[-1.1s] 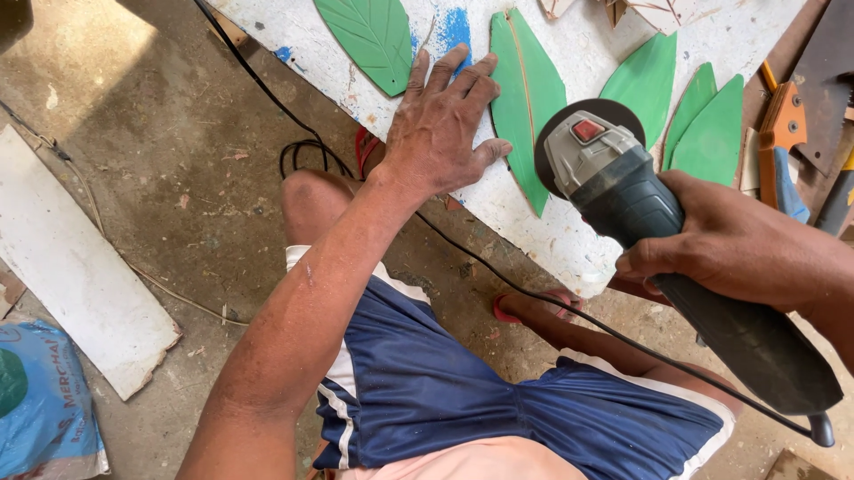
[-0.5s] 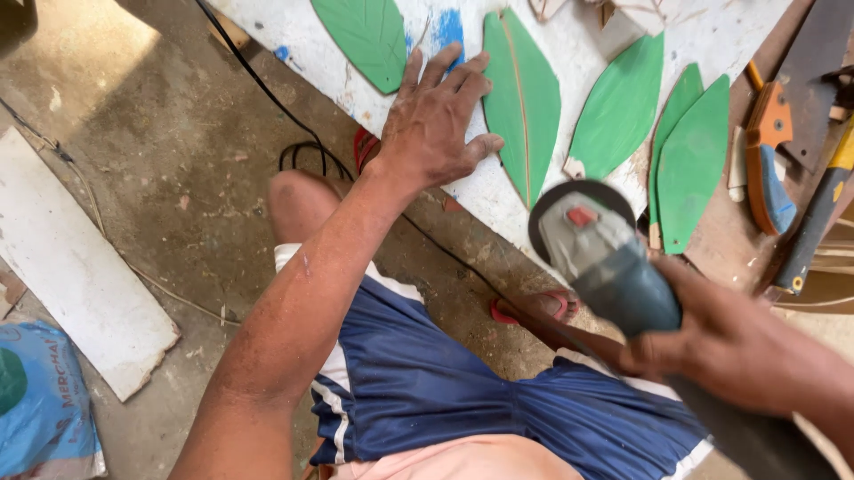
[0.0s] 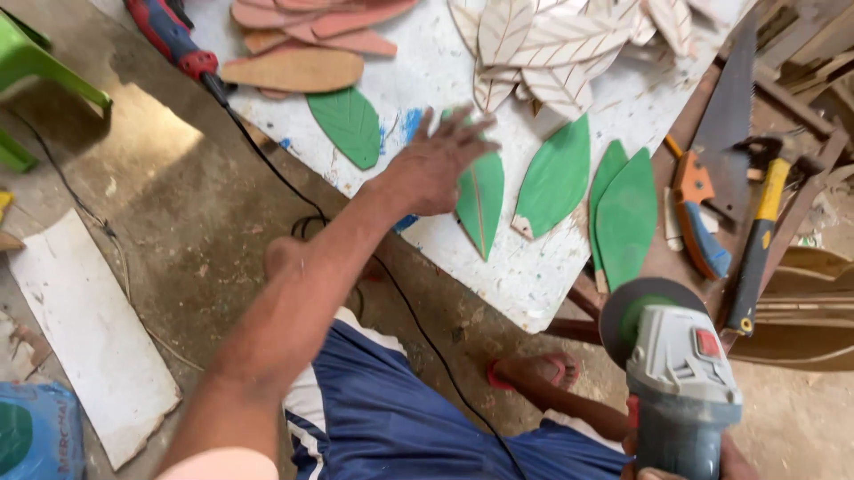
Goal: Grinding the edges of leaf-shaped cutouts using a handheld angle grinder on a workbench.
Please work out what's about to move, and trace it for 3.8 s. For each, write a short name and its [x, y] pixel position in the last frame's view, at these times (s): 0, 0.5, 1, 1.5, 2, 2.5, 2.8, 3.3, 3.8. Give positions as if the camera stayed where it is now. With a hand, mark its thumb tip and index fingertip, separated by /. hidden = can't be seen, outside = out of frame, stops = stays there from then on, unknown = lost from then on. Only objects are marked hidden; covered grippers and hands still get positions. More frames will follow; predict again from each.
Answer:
gray and dark blue angle grinder: [678, 424] [663, 397] [646, 366] [554, 303] [547, 301] [548, 294] [562, 277] [550, 333] [544, 327]
green leaf cutout with a center groove: [480, 193] [477, 190] [481, 218] [484, 219] [484, 218] [483, 215] stops
left hand: [438, 184]/[497, 146] [438, 208]/[503, 163] [460, 216]/[456, 179] [464, 229]/[461, 198] [465, 231]/[463, 202] [467, 232]/[463, 200] [460, 234]/[454, 201] [463, 228]/[457, 196] [464, 228]/[461, 199]

